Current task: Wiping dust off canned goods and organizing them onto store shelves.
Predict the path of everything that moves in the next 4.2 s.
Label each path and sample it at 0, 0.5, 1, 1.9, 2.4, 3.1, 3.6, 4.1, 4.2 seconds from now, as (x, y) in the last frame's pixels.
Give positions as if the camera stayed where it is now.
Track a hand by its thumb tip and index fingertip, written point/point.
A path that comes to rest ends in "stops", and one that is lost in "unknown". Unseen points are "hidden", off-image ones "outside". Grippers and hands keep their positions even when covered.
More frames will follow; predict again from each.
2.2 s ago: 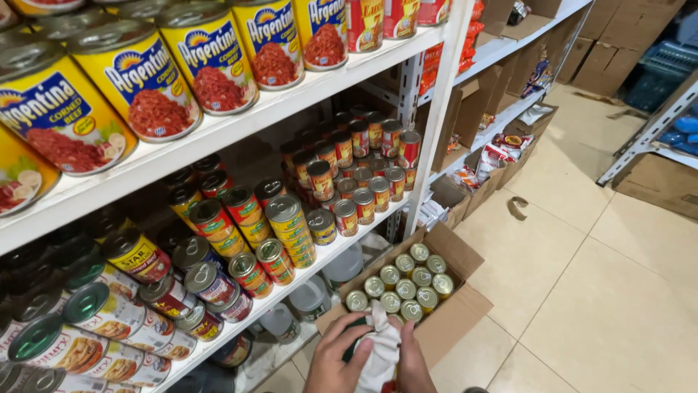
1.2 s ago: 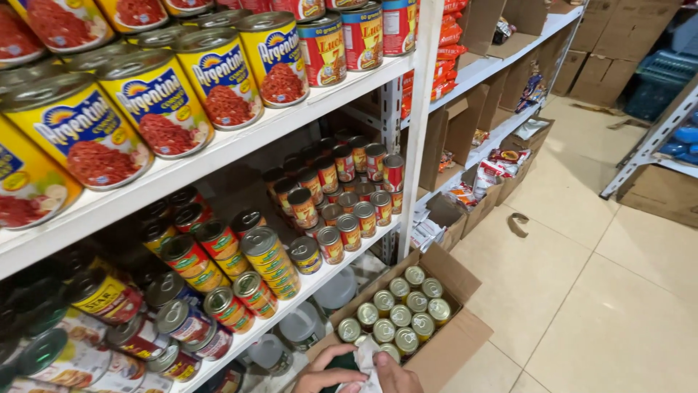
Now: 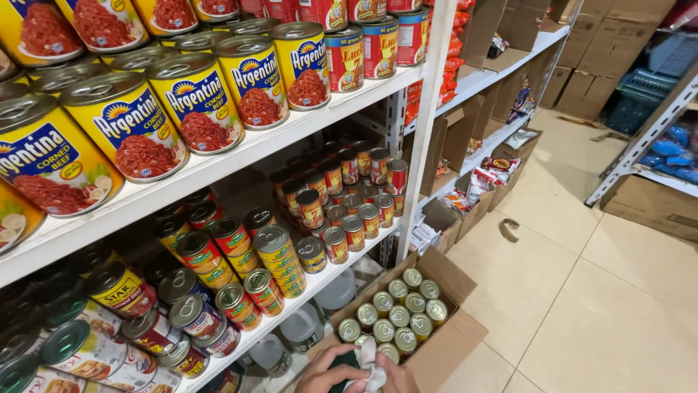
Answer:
white cloth with green sponge: (362, 367) (360, 370) (358, 369) (342, 362) (366, 359) (374, 346) (379, 360) stops
yellow Argentina corned beef can: hidden (381, 380) (375, 375) (364, 374) hidden hidden hidden hidden hidden
left hand: (364, 388)/(362, 381) (362, 388)/(355, 380) (344, 366)/(350, 359) (335, 356)/(330, 335) (368, 371)/(357, 336) (383, 365)/(375, 327) outside/(401, 369) (395, 385)/(392, 346) (397, 391)/(400, 358)
right hand: (378, 367)/(370, 361) (387, 359)/(374, 357) (398, 348)/(373, 354) (365, 372)/(352, 356) (385, 363)/(367, 352) (394, 357)/(376, 351) (415, 339)/(377, 339) (425, 338)/(380, 337) (424, 339)/(385, 345)

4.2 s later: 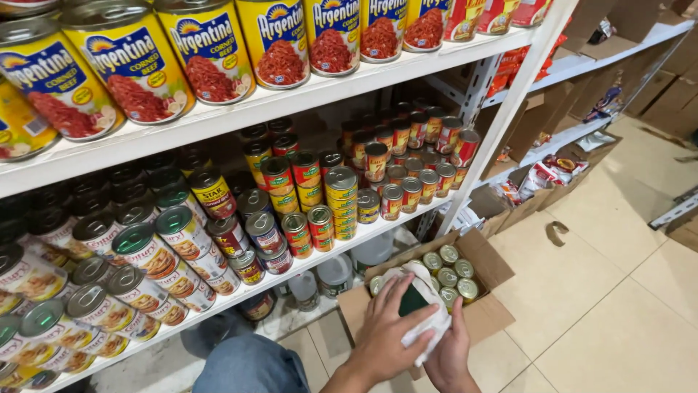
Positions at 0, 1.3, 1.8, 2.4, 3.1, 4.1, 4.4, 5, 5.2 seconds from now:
white cloth with green sponge: (421, 308) (401, 308) (400, 309) (398, 305) (403, 312) (399, 317) (386, 325) (410, 319) (411, 320)
yellow Argentina corned beef can: hidden hidden hidden hidden (421, 314) (418, 321) (428, 303) (432, 303) (434, 302)
left hand: (431, 335)/(437, 310) (404, 319)/(391, 284) (407, 321)/(383, 285) (411, 325)/(406, 288) (419, 331)/(386, 283) (396, 315)/(403, 290) (391, 303)/(394, 292) (417, 323)/(412, 302) (416, 325)/(414, 306)
right hand: (460, 302)/(421, 299) (437, 307)/(405, 296) (439, 302)/(410, 285) (417, 326)/(401, 318) (450, 308)/(422, 294) (415, 322)/(408, 302) (441, 307)/(433, 290) (453, 301)/(424, 296) (457, 298)/(418, 292)

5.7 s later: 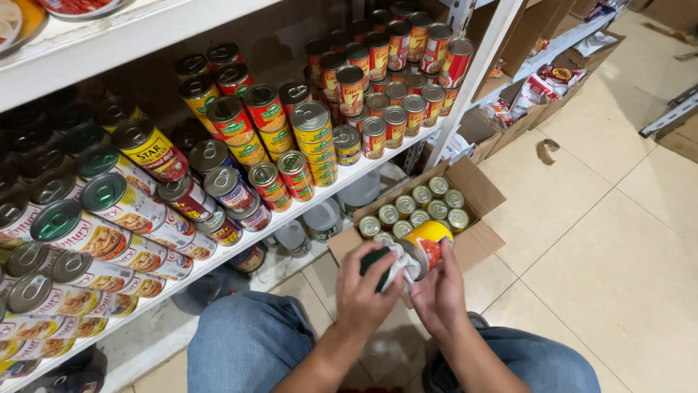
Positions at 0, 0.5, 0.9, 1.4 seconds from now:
white cloth with green sponge: (390, 266) (389, 267) (374, 253) (393, 267)
yellow Argentina corned beef can: (425, 247) (415, 253) (413, 253) (408, 270)
left hand: (400, 272)/(396, 253) (400, 272)/(395, 255) (378, 254)/(372, 236) (397, 265)/(395, 252)
right hand: (448, 241)/(416, 236) (438, 246)/(410, 239) (396, 269)/(416, 232) (392, 286)/(397, 241)

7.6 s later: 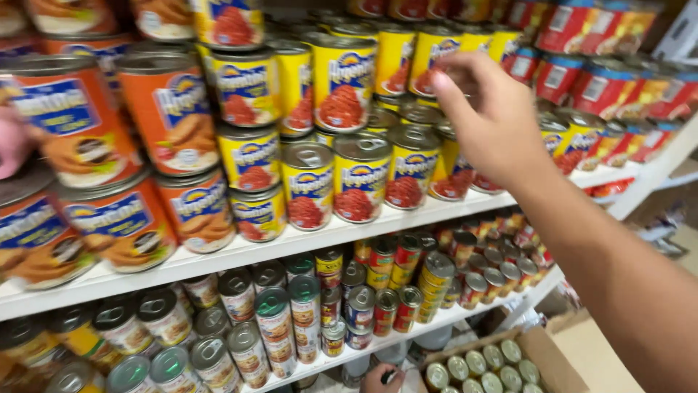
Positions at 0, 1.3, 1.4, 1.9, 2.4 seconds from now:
right hand: (439, 85)/(440, 69) outside outside outside outside

